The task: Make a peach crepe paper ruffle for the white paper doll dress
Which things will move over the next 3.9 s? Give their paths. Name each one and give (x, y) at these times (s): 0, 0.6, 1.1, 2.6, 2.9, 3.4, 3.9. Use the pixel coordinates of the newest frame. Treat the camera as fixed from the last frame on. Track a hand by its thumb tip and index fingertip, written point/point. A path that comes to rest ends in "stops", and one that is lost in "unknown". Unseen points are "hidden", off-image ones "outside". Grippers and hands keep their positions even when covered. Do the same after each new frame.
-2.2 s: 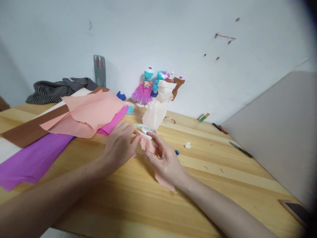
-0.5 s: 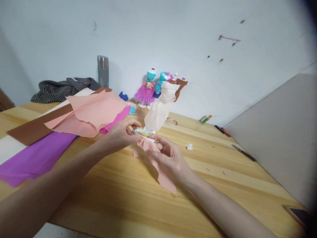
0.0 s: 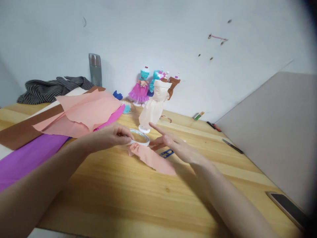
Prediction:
white tape roll: (139, 138) (146, 139) (148, 143) (147, 142) (147, 145) (147, 146) (148, 141)
blue thread snips: (166, 154) (173, 151) (183, 150) (162, 151) (162, 153) (160, 154) (182, 144)
left hand: (132, 142)/(129, 149) (138, 144)/(138, 148) (140, 146)/(139, 154) (143, 148)/(139, 156) (142, 150)/(139, 157) (142, 151)/(139, 158) (140, 144)/(136, 151)
right hand: (162, 133)/(150, 127) (181, 155)/(178, 152) (179, 153)/(181, 150) (156, 155)/(162, 153) (157, 156)/(163, 156) (155, 157)/(161, 156) (189, 147)/(178, 143)

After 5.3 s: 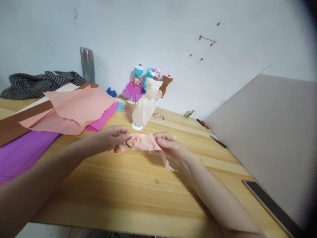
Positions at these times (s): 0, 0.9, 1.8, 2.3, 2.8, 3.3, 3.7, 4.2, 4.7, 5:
peach crepe paper strip: (148, 143) (149, 165) (144, 158) (144, 160) (144, 157) (146, 149) (142, 151) (147, 152) (148, 147) (148, 147)
white tape roll: (127, 142) (140, 152) (140, 148) (141, 149) (140, 147) (136, 140) (136, 141) (137, 141) (134, 137) (134, 139)
left hand: (133, 137)/(125, 144) (133, 161)/(134, 164) (134, 154)/(131, 161) (139, 155)/(132, 166) (135, 154)/(131, 163) (135, 148)/(127, 152) (135, 148)/(127, 153) (139, 148)/(128, 153) (137, 145)/(128, 152) (136, 146)/(127, 152)
right hand: (157, 140)/(158, 149) (147, 153)/(151, 157) (143, 154)/(146, 153) (144, 153)/(146, 152) (146, 152)/(144, 147) (145, 152)/(149, 153) (146, 150)/(146, 153) (143, 152)/(144, 157) (142, 147)/(142, 149) (142, 147)/(141, 150)

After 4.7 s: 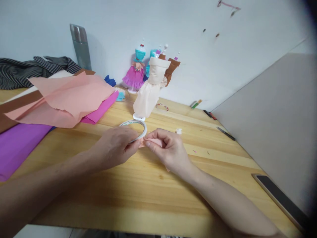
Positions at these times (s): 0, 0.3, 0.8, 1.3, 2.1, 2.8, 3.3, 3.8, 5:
peach crepe paper strip: (151, 141) (151, 143) (147, 142) (144, 146) (151, 143) (146, 150) (143, 149) (144, 148) (158, 145)
white tape roll: (134, 130) (134, 133) (133, 131) (134, 133) (134, 136) (141, 139) (140, 138) (139, 138) (137, 126)
left hand: (138, 140)/(127, 148) (137, 140)/(126, 148) (137, 139)/(126, 147) (138, 142)/(126, 149) (138, 147)/(126, 152) (138, 149)/(131, 159) (140, 147)/(129, 155) (141, 147)/(129, 155) (126, 114)/(131, 115)
right hand: (144, 142)/(143, 144) (144, 142)/(143, 145) (144, 145)/(140, 146) (145, 145)/(145, 149) (143, 146)/(155, 149) (149, 143)/(158, 150) (147, 146)/(150, 153) (146, 144)/(150, 150) (152, 131)/(154, 137)

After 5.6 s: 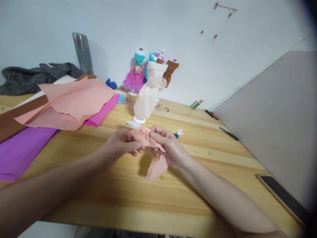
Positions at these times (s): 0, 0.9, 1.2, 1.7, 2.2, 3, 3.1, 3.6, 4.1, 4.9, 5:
peach crepe paper strip: (153, 144) (151, 143) (151, 144) (149, 145) (146, 155) (144, 147) (144, 148) (143, 152) (142, 153) (144, 151) (144, 152)
white tape roll: (136, 126) (136, 128) (137, 127) (138, 128) (139, 135) (139, 135) (139, 135) (139, 137) stops
left hand: (146, 144)/(145, 146) (144, 144)/(144, 148) (142, 151)/(145, 146) (129, 121)/(123, 132) (141, 145)/(135, 154) (137, 139)/(132, 149) (137, 139)/(134, 149) (140, 141)/(136, 153) stops
right hand: (148, 132)/(151, 137) (148, 131)/(149, 134) (148, 132)/(150, 135) (145, 135)/(148, 136) (140, 144)/(140, 146) (146, 143)/(148, 142) (147, 144)/(149, 143) (144, 145)/(149, 149) (142, 147)/(146, 152) (143, 144)/(149, 149) (142, 146)/(147, 150)

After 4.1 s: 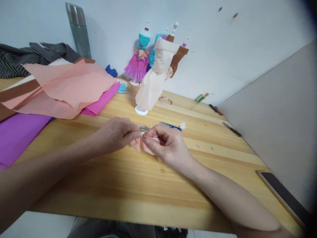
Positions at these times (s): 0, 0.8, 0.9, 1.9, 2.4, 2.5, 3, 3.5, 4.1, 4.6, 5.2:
peach crepe paper strip: (144, 145) (147, 143) (147, 144) (146, 143) (147, 138) (147, 139) (146, 143) (147, 141) (147, 145) (153, 126) (149, 128)
white tape roll: (142, 130) (142, 129) (142, 129) (139, 127) (141, 125) (141, 126) (140, 127) (141, 127) (140, 131) (148, 110) (143, 113)
left hand: (143, 133)/(136, 145) (143, 132)/(137, 146) (144, 132)/(136, 144) (145, 137)/(133, 145) (141, 130)/(137, 141) (141, 131)/(137, 143) (141, 132)/(136, 143) (144, 133)/(138, 144) (141, 135)/(134, 143) (151, 135)/(145, 139) (153, 143)/(147, 138)
right hand: (144, 139)/(148, 144) (146, 136)/(152, 141) (144, 138)/(150, 142) (146, 136)/(158, 140) (150, 133)/(156, 136) (149, 134)/(153, 136) (147, 139)/(149, 142) (148, 134)/(152, 137) (144, 138)/(147, 142) (156, 120)/(155, 128) (152, 122)/(151, 130)

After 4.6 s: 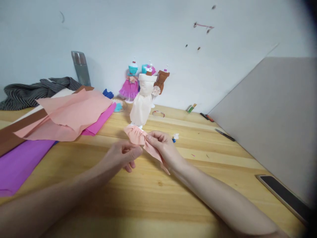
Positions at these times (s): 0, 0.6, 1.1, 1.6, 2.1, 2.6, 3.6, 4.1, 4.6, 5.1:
peach crepe paper strip: (144, 141) (141, 143) (141, 143) (142, 143) (134, 160) (133, 160) (134, 157) (133, 156) (135, 156) (136, 151)
white tape roll: (139, 128) (135, 131) (136, 132) (137, 133) (135, 147) (134, 146) (132, 143) (131, 143) (132, 144) (134, 140)
left hand: (143, 150)/(139, 154) (145, 157)/(141, 152) (143, 151)/(140, 152) (122, 189)/(109, 187) (134, 154)/(134, 159) (135, 154)/(128, 161) (133, 151)/(128, 159) (134, 150)/(128, 161) (135, 154)/(124, 165) (132, 147)/(129, 155)
right hand: (145, 136)/(147, 142) (142, 138)/(144, 145) (142, 139)/(144, 145) (143, 139)/(145, 145) (137, 153)/(139, 159) (136, 155)/(134, 153) (139, 153)/(139, 157) (137, 152)/(140, 156) (139, 153)/(147, 155) (143, 149)/(148, 153)

